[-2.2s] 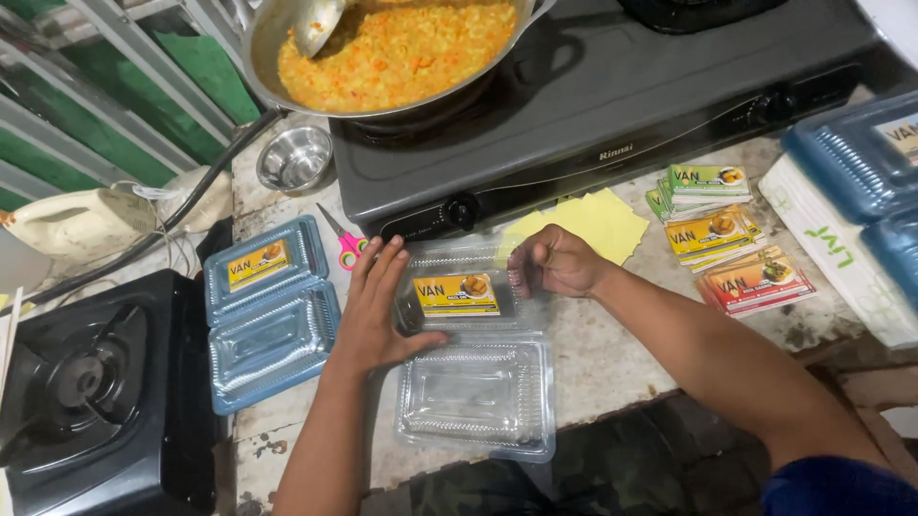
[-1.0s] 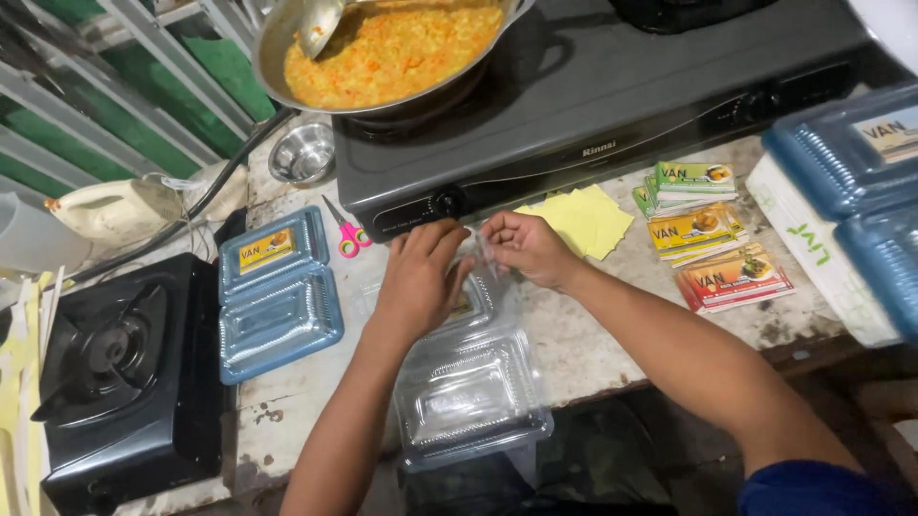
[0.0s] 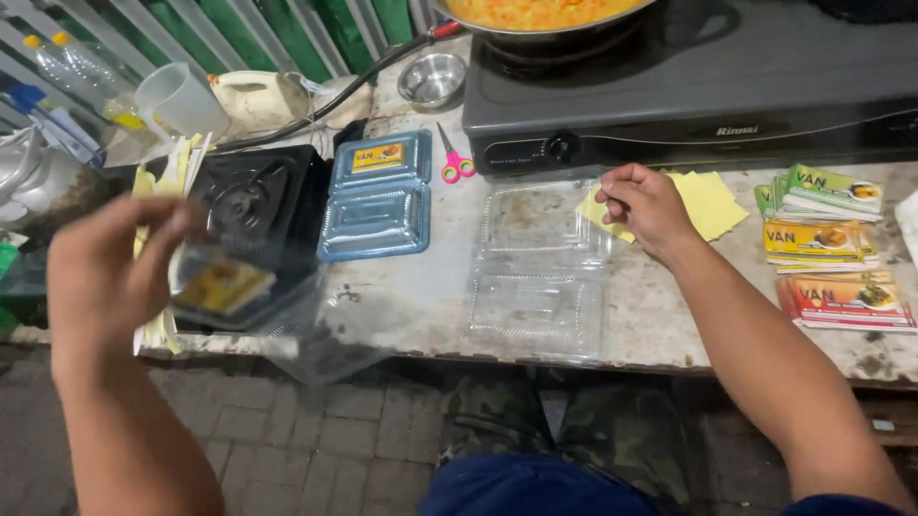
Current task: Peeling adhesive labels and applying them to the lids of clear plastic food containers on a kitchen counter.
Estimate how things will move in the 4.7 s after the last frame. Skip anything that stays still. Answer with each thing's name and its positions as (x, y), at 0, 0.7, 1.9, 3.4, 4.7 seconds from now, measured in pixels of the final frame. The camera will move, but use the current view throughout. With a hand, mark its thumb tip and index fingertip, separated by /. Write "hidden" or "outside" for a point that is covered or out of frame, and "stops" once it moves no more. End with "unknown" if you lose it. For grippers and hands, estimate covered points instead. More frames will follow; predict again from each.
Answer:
clear plastic clamshell container with yellow label: (280, 308) (380, 203) (373, 195) stops
clear plastic clamshell container: (542, 272) (514, 281) (507, 304) (511, 272) (510, 283)
yellow VAN sticker label: hidden hidden hidden (769, 233) (727, 151)
left hand: (189, 220)/(191, 218) (378, 109)/(386, 109) (411, 223)/(396, 192) (513, 224)/(503, 208) (514, 222)/(513, 207)
right hand: (607, 187)/(604, 184) (590, 214)/(599, 214) (600, 212)/(610, 216) (750, 238)/(770, 244) (760, 150)/(755, 157)

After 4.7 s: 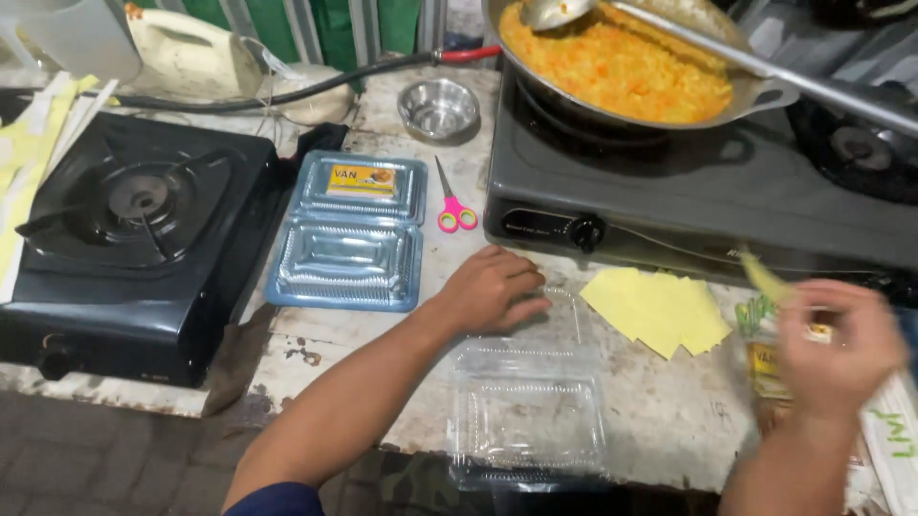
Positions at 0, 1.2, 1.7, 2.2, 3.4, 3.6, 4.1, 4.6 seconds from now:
yellow VAN sticker label: (772, 284) (547, 298) (558, 301) (553, 284) (563, 266) (557, 270) (557, 270) (567, 272)
left hand: (551, 308)/(545, 286) (542, 284)/(551, 279) (558, 306)/(566, 289) (568, 313)/(559, 304) (573, 306)/(576, 306) (570, 315)/(566, 314) (570, 315)/(572, 312) (574, 314)/(577, 312)
right hand: (805, 292)/(802, 298) (594, 308)/(593, 299) (571, 306)/(580, 282) (577, 297)/(579, 292) (563, 310)/(562, 304) (560, 316)/(560, 308) (571, 317)/(566, 307) (571, 315)/(565, 308)

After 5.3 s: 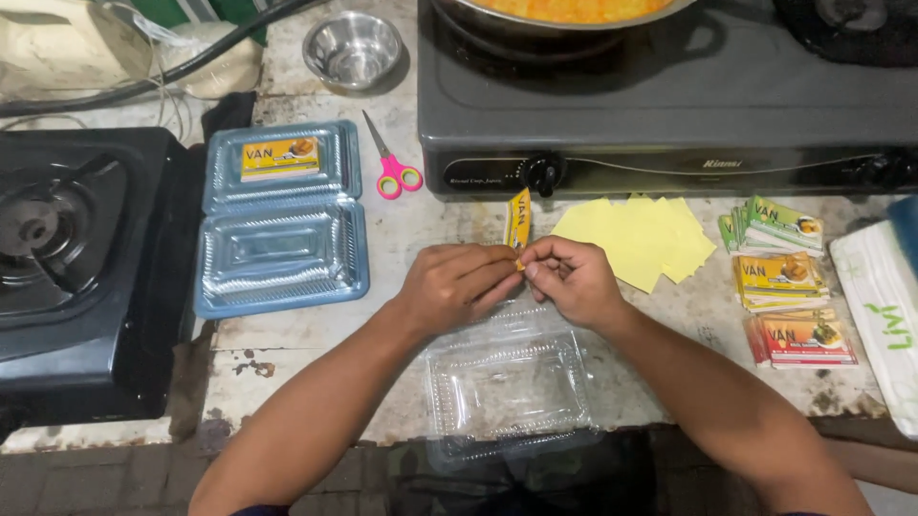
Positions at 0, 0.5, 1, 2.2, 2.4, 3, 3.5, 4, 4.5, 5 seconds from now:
yellow VAN sticker label: (519, 225) (531, 221) (513, 218) (526, 226) (524, 226) (505, 268) (475, 252) (497, 251) (516, 239) (493, 274)
left hand: (521, 275)/(519, 272) (517, 263)/(520, 259) (505, 266)/(504, 269) (507, 266)/(510, 263) (506, 265)/(507, 265) (496, 272)/(491, 281) (458, 244)/(453, 250) (479, 260)/(478, 264) (495, 254)/(463, 207) (468, 297)/(456, 282)
right hand: (528, 266)/(520, 260) (522, 259)/(515, 259) (515, 259)/(508, 258) (517, 255)/(512, 257) (513, 258)/(513, 258) (517, 267)/(520, 271) (689, 219)/(688, 234) (500, 320)/(520, 259) (549, 249)/(549, 229) (524, 289)/(528, 274)

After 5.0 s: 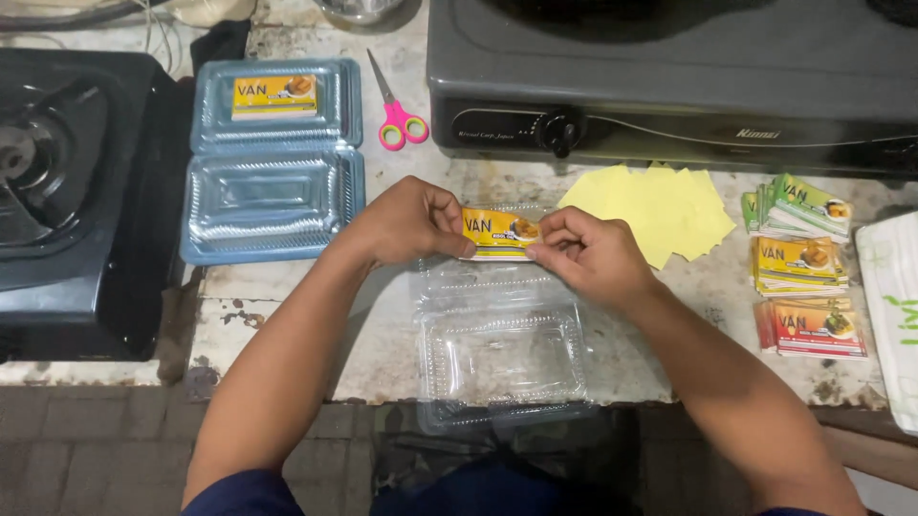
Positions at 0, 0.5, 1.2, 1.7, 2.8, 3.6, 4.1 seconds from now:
left hand: (473, 256)/(461, 239) (467, 256)/(451, 256) (470, 262)/(453, 259) (468, 263)/(454, 259) (474, 262)/(437, 227) (491, 249)/(470, 212) (468, 254)/(460, 226)
right hand: (532, 252)/(537, 237) (531, 256)/(542, 232) (532, 256)/(544, 221) (532, 261)/(542, 223) (521, 281)/(523, 223) (520, 283)/(513, 220) (528, 284)/(535, 215)

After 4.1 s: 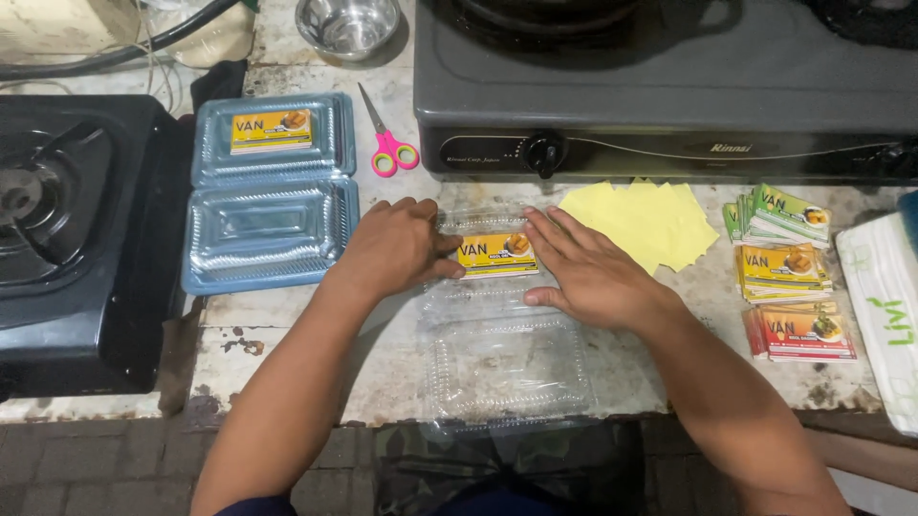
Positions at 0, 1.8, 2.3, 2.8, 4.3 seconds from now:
clear plastic clamshell container: (502, 321) (512, 311) (519, 310) (535, 318) (485, 325)
yellow VAN sticker label: (496, 255) (508, 239) (507, 240) (521, 251) (481, 264)
left hand: (462, 274)/(453, 247) (548, 322)/(522, 298) unknown
right hand: (521, 301)/(525, 233) (542, 280)/(540, 226) (545, 261)/(537, 206) (544, 274)/(528, 222) (575, 228)/(577, 193)

